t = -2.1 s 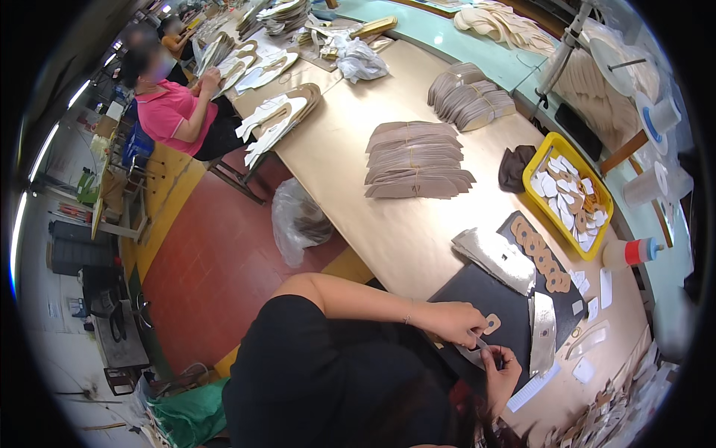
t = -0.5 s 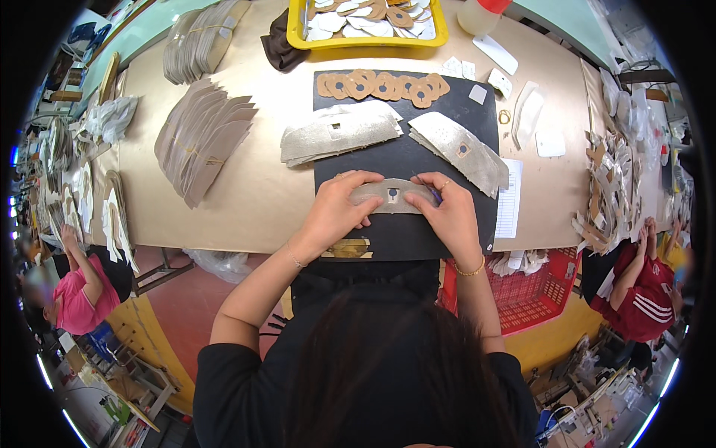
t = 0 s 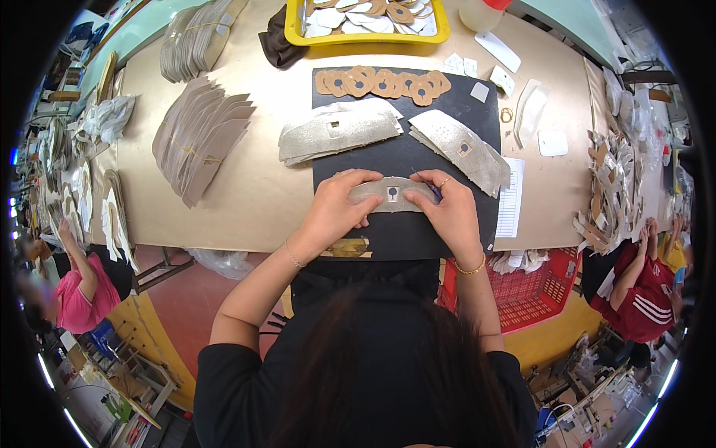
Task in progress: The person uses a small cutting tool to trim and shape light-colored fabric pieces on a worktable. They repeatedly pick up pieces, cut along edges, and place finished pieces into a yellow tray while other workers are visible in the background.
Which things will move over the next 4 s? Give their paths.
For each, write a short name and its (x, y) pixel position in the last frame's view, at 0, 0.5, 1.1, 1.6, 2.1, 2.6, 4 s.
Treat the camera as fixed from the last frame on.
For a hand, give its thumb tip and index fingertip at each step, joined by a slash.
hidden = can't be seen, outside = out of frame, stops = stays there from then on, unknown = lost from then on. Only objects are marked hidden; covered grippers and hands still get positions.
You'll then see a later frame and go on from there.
purple thread snips: (433, 190) (432, 189) (430, 187) (429, 187) (428, 186) (450, 195) (419, 188)
silver fabric piece with cutout: (393, 195) (392, 194) (393, 195) (393, 195) (396, 194) (405, 188) (465, 143)
silver fabric piece with cutout: (337, 127) (337, 127) (337, 127) (337, 127) (337, 127) (337, 127) (374, 152)
tan ring-shaped patch: (393, 194) (393, 194) (393, 194) (393, 194) (393, 194) (408, 187) (467, 142)
left hand: (381, 200)/(380, 179) (382, 200)/(380, 179) (383, 199)/(381, 179) (377, 202)/(378, 182) (372, 219)/(387, 205) (355, 174)/(354, 150) (343, 140)/(344, 132)
right hand: (409, 193)/(416, 177) (410, 192)/(416, 176) (409, 191)/(416, 176) (409, 192)/(417, 176) (410, 193)/(417, 177) (438, 188)/(441, 180) (397, 205)/(421, 173)

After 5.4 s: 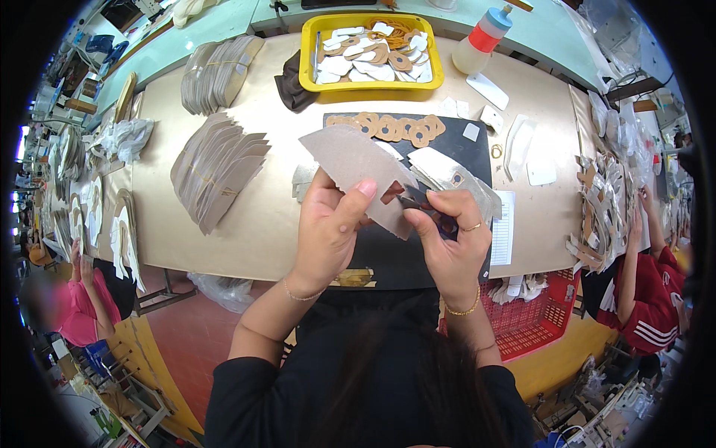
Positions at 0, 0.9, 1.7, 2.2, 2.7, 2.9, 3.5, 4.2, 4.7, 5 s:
purple thread snips: (434, 215) (421, 192) (421, 192) (459, 227) (425, 242) (422, 244) (427, 245) (420, 249) (427, 242) (440, 244)
silver fabric piece with cutout: (367, 177) (368, 185) (370, 187) (390, 207) (398, 249) (397, 249) (401, 250) (395, 253) (397, 246) (405, 249)
tan ring-shaped patch: (337, 123) (337, 123) (337, 123) (337, 123) (355, 127) (361, 129) (358, 122) (394, 225) stops
left hand: (366, 184)/(359, 152) (367, 183)/(377, 158) (370, 190)/(376, 165) (380, 217)/(380, 206) (357, 135)/(368, 120) (359, 134)/(371, 121) (360, 126)/(352, 120) (403, 214)/(398, 207) (389, 256)/(388, 241) (389, 253)/(393, 243)
right hand: (404, 215)/(429, 201) (412, 203)/(432, 196) (414, 203)/(431, 195) (464, 214)/(432, 196) (409, 246)/(412, 238) (407, 246)/(412, 238) (411, 252)/(416, 240) (414, 252)/(417, 242) (413, 248)/(420, 238) (422, 252)/(430, 238)

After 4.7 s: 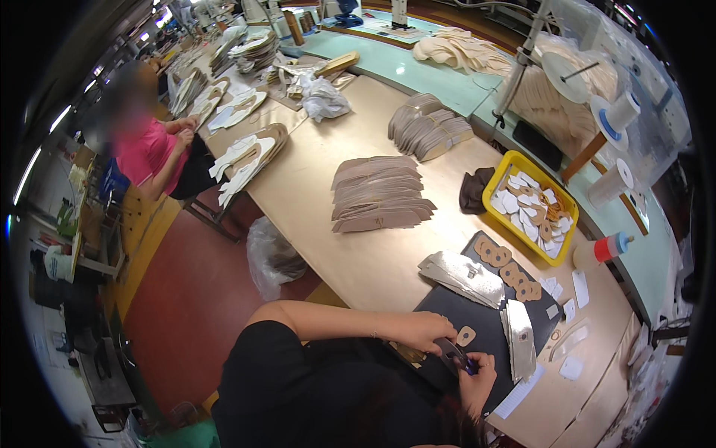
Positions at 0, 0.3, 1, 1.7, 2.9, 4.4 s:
purple thread snips: (469, 364) (474, 372) (471, 372) (481, 361) (487, 351) (486, 349)
silver fabric piece with cutout: (451, 352) (452, 358) (454, 355) (460, 347) (471, 336) (472, 336)
left hand: (440, 355)/(446, 345) (441, 353)/(448, 348) (435, 352)/(441, 346) (439, 346)/(450, 326) (451, 333)/(456, 321) (454, 330)/(463, 317)
right hand: (456, 361)/(467, 358) (459, 369)/(471, 363) (453, 368)/(458, 370) (462, 357)/(471, 355) (471, 347)/(478, 346) (473, 347)/(479, 344)

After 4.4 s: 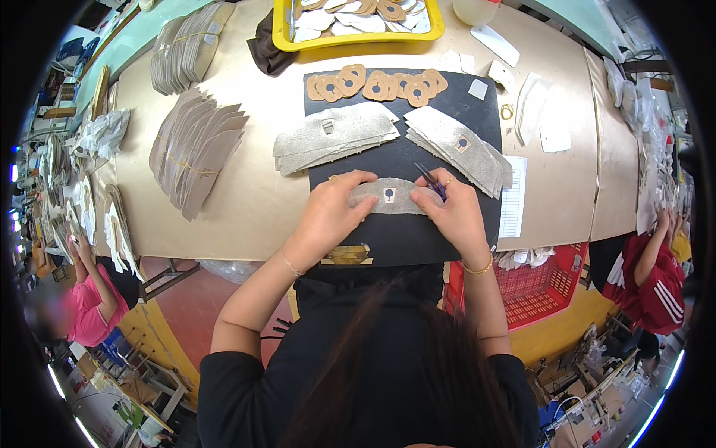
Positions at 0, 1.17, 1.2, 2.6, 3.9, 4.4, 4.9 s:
purple thread snips: (433, 184) (445, 203) (453, 202) (497, 177) (429, 207) (431, 210) (430, 216)
silver fabric piece with cutout: (389, 197) (392, 201) (396, 193) (465, 149) stops
silver fabric piece with cutout: (331, 131) (331, 131) (331, 131) (403, 189) (393, 206) (395, 210) (402, 224)
tan ring-shaped patch: (389, 195) (395, 199) (402, 192) (466, 147) stops
left hand: (376, 195)/(375, 173) (351, 173)/(361, 156) (344, 159)/(351, 139) (370, 199)/(368, 188) (388, 225)/(399, 208) (390, 229)/(401, 214) (392, 243)/(403, 225)
right hand: (415, 193)/(421, 184) (427, 197)/(432, 190) (433, 196)/(439, 189) (453, 177)/(476, 174) (422, 227)/(430, 190) (425, 225)/(436, 194) (430, 226)/(436, 198)

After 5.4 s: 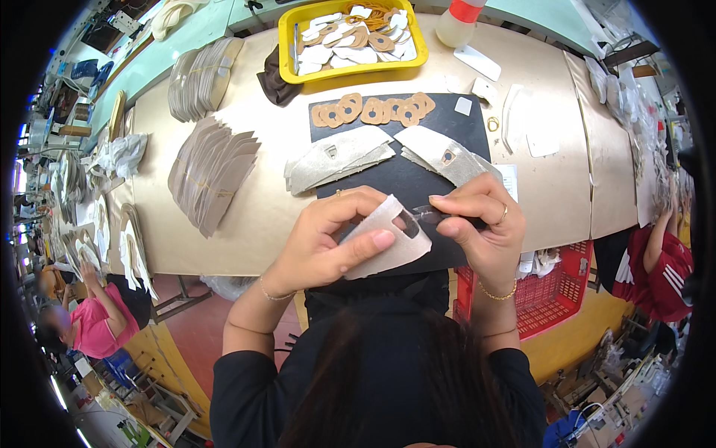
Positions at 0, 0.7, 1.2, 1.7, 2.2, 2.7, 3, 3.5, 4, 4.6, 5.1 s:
purple thread snips: (434, 215) (425, 226) (421, 231) (421, 233) (434, 225) (418, 215) (418, 213) (419, 212) (418, 211) (429, 205) (428, 218)
silver fabric piece with cutout: (389, 235) (386, 254) (384, 259) (383, 263) (389, 235) (391, 219) (392, 219) (394, 219) (394, 220) (414, 229) (395, 226)
left hand: (391, 239)/(398, 225) (380, 236)/(403, 246) (383, 237)/(405, 249) (382, 237)/(404, 249) (388, 225)/(394, 227) (382, 214)/(389, 217) (384, 213)/(391, 217) (388, 214)/(390, 219) (382, 216)/(392, 216) (387, 231)/(388, 232) (324, 148)/(316, 128)
right hand: (430, 231)/(434, 203) (421, 243)/(431, 214) (419, 246)/(430, 217) (418, 248)/(429, 221) (427, 242)/(438, 206) (416, 234)/(425, 204) (418, 229)/(427, 205) (420, 226)/(431, 204) (418, 226)/(427, 201) (431, 216)/(404, 182) (416, 221)/(421, 212)

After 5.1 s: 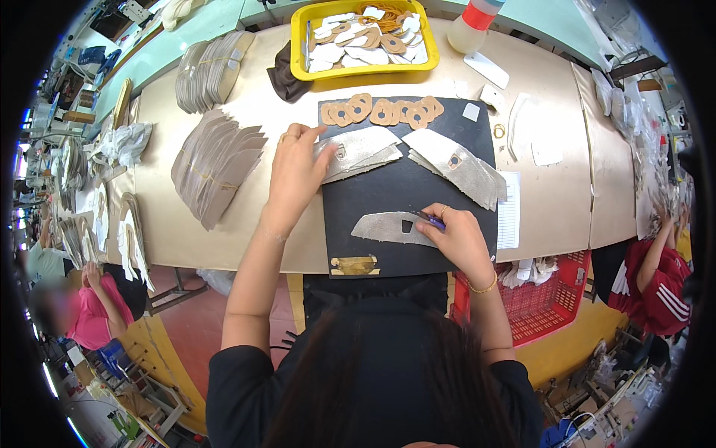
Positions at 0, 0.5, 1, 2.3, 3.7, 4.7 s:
purple thread snips: (431, 221) (424, 223) (414, 240) (429, 195) (429, 186) (421, 186)
silver fabric piece with cutout: (398, 227) (392, 230) (382, 244) (390, 206) (391, 204) (398, 201)
tan ring-shaped patch: (329, 113) (365, 155) (393, 189) (391, 204) stops
left hand: (331, 146)/(324, 126) (354, 117)/(345, 110) (393, 191)/(398, 177) (376, 202)/(372, 190) (380, 203)/(375, 191) (372, 221)/(392, 210)
right hand: (419, 224)/(424, 215) (412, 227)/(418, 218) (410, 245)/(403, 235) (415, 198)/(419, 184) (414, 190)/(420, 175) (414, 189)/(418, 175)

